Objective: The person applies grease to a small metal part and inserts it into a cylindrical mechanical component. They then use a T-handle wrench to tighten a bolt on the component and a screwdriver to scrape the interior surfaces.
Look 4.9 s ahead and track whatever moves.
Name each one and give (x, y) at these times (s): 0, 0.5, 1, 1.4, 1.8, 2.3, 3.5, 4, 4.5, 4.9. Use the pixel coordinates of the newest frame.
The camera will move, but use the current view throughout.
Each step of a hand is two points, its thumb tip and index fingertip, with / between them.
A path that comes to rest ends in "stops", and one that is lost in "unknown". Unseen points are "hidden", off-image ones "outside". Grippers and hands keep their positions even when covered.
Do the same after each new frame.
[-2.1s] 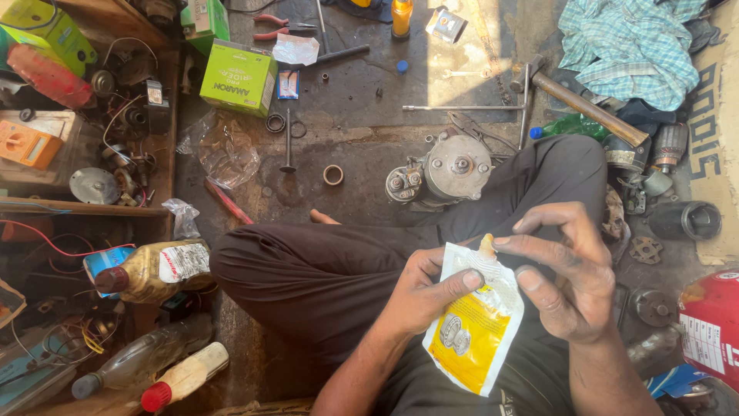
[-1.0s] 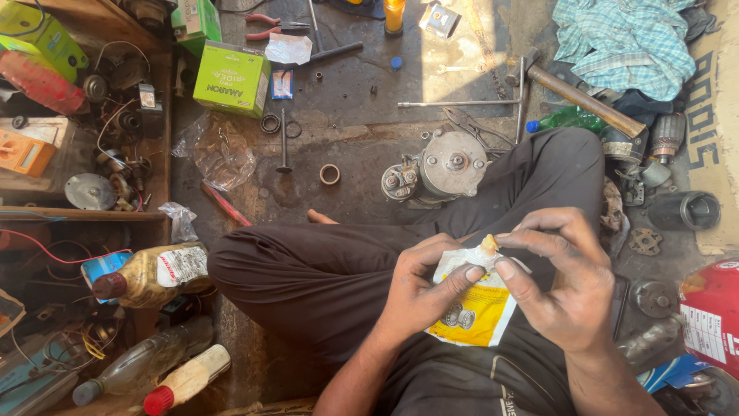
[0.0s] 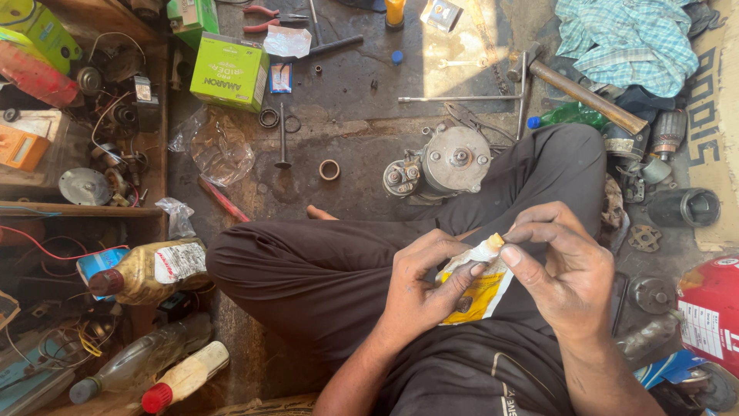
yellow and white grease pouch: (475, 287) (474, 290) (462, 286) (458, 284) (455, 282) (456, 282) (449, 276) (430, 265) (436, 264) (454, 276)
small shiny metal part: hidden (517, 244) (523, 238) (536, 239) (521, 236) (531, 241) (612, 171) hidden hidden hidden
left hand: (477, 270)/(477, 253) (478, 272)/(475, 256) (464, 263)/(462, 253) (460, 261)/(457, 255) (460, 259)/(455, 253) (458, 257)/(458, 251) (443, 249)/(442, 248) (425, 235)/(426, 229) (432, 236)/(430, 232) (447, 257)/(448, 233)
right hand: (504, 253)/(509, 239) (524, 251)/(519, 250) (535, 252)/(525, 237) (546, 247)/(534, 244) (540, 243)/(531, 231) (536, 250)/(533, 242) (624, 194)/(614, 184) (620, 203)/(616, 200) (601, 209)/(603, 200) (601, 210)/(628, 195)

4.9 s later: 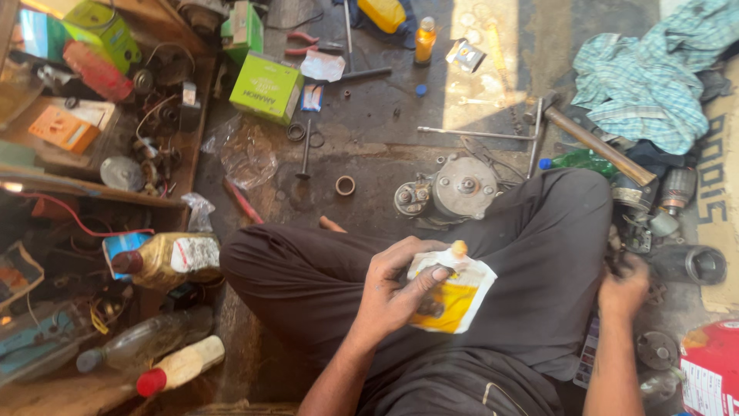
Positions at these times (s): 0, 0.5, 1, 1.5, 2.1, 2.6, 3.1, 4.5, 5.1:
yellow and white grease pouch: (450, 292) (460, 312) (455, 313) (364, 257) (351, 243) (353, 245) (354, 245) (356, 244) (360, 242)
left hand: (446, 273)/(449, 252) (469, 288)/(466, 274) (461, 286)/(455, 277) (356, 225)/(362, 221) (337, 211)/(345, 210) (340, 211)/(347, 209) (344, 211)/(351, 211) (346, 211)/(353, 210) (349, 207)/(356, 208)
right hand: (602, 258)/(629, 247) (501, 294)/(495, 252) (473, 284)/(475, 254) (470, 230)/(484, 176) (458, 223)/(476, 175) (460, 219)/(472, 184) (465, 217)/(477, 183) (461, 225)/(482, 183) (460, 222)/(475, 184)

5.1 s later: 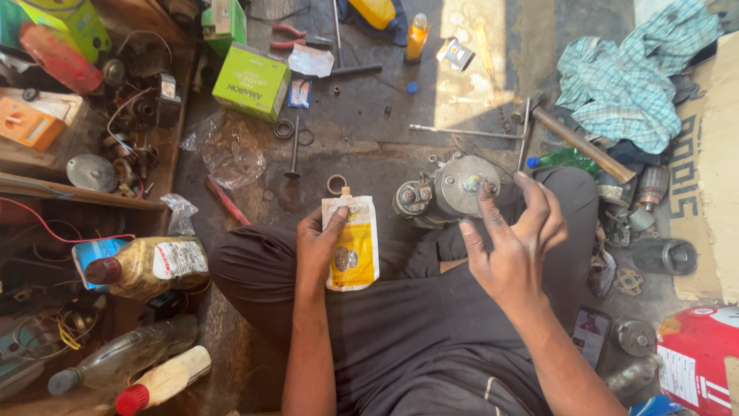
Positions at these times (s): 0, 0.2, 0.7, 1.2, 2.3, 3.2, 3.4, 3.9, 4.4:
yellow and white grease pouch: (352, 244) (350, 243) (243, 151) (177, 165) (190, 159) stops
blue cylindrical end cap: hidden hidden hidden hidden (426, 151) (492, 259) stops
teal checked cloth: (626, 86) (626, 86) (626, 86) (598, 65) (598, 99) (596, 193) (589, 199) (566, 203) (572, 207)
left hand: (344, 209)/(350, 209) (346, 207)/(351, 207) (216, 147)/(206, 136) (182, 152)/(152, 160) (417, 156)/(434, 134) (487, 269)/(497, 249) (490, 270)/(497, 251) (483, 263)/(494, 252) (479, 258)/(493, 250)
right hand: (463, 224)/(478, 186) (456, 219)/(483, 178) (611, 129)/(650, 109) (620, 109)/(634, 109) (574, 178)/(594, 160) (572, 230)/(598, 236) (561, 256)/(575, 250) (508, 283)/(512, 266) (544, 264)/(560, 252)

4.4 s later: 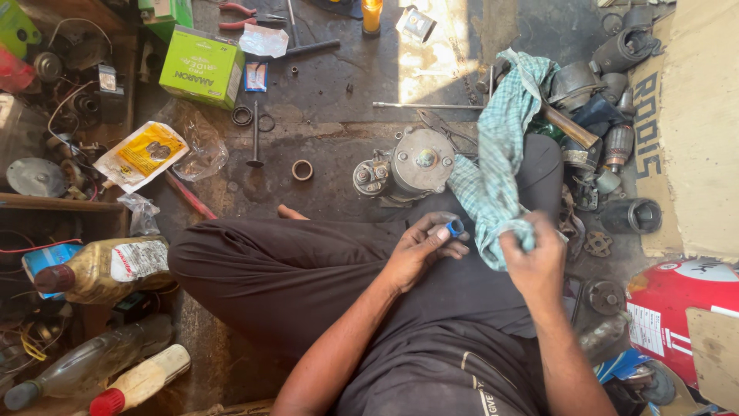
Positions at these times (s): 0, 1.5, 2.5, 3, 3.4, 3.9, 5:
blue cylindrical end cap: (454, 229) hidden (451, 213) hidden hidden hidden (442, 212)
teal checked cloth: (502, 162) (495, 162) (493, 159) (497, 160) (496, 158) (499, 156) (523, 153)
left hand: (442, 228)/(457, 220) (442, 219)/(446, 218) (445, 219)/(452, 206) (446, 215)/(446, 199) (448, 217)/(449, 196) (449, 222)/(450, 191) (450, 215)/(446, 199)
right hand: (504, 228)/(519, 214) (463, 218)/(461, 212) (459, 211)/(459, 210) (456, 221)/(458, 199) (459, 215)/(464, 203) (452, 216)/(460, 209) (561, 168)/(579, 158)

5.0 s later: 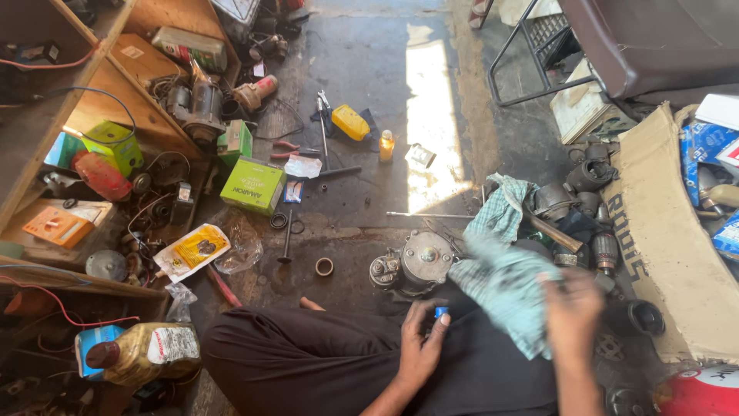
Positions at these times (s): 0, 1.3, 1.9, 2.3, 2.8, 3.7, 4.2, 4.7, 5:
blue cylindrical end cap: (441, 312) (425, 250) stops
teal checked cloth: (506, 266) (469, 234) stops
steel engine valve: (286, 236) (286, 236) (286, 236) (286, 236) (286, 236) (347, 226) (493, 250) (455, 244) (515, 231)
left hand: (449, 316)/(446, 302) (435, 289)/(409, 242) (438, 280)/(430, 238) (432, 271)/(428, 241) (366, 235)/(352, 213) (355, 236)/(352, 222) (437, 282)/(417, 237) (429, 275)/(424, 245) (429, 272)/(423, 246)
right hand: (541, 280)/(555, 272) (437, 261)/(433, 246) (449, 269)/(437, 251) (457, 258)/(453, 237) (483, 266)/(492, 244) (518, 276)/(537, 248) (505, 260)/(556, 232) (444, 245)/(458, 216) (489, 231)/(499, 218)

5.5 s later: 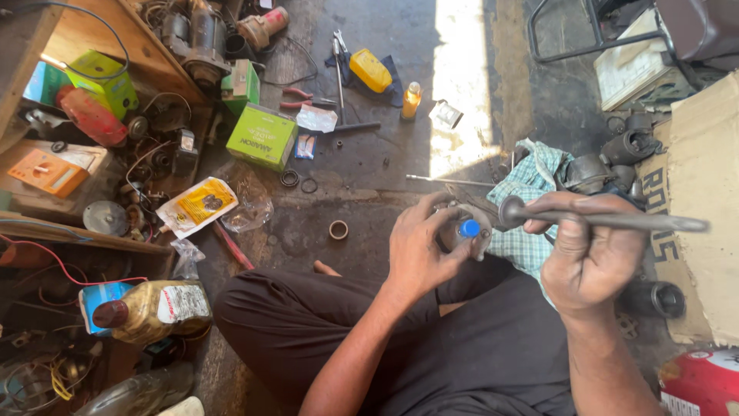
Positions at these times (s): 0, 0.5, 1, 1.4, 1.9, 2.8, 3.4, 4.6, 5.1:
teal checked cloth: (531, 208) (531, 208) (531, 208) (531, 208) (531, 208) (531, 208) (531, 208) (531, 208) (604, 224)
steel engine valve: (600, 218) (570, 231) (610, 229) (564, 216) (591, 212) (495, 207) (468, 185) (484, 129) (484, 129)
T-handle socket wrench: (463, 181) (463, 181) (463, 181) (463, 181) (463, 181) (463, 181) (463, 181) (499, 169) (634, 121)
grey starter motor: (461, 235) (460, 232) (464, 233) (464, 232) (461, 229) (448, 233) (436, 245) (463, 231) (460, 233)
left hand: (465, 247)/(458, 213) (465, 245)/(457, 215) (474, 265)/(465, 209) (475, 265)/(464, 207) (452, 263)/(438, 192) (444, 258)/(431, 212) (423, 265)/(410, 233) (456, 254)/(451, 206) (447, 258)/(438, 215)
right hand: (549, 220)/(547, 208) (516, 222)/(519, 212) (532, 215)/(541, 208) (515, 213)/(519, 205) (512, 210)/(520, 203) (485, 219)/(488, 214) (480, 201)/(483, 190) (527, 167)/(529, 159) (641, 99)/(649, 85)

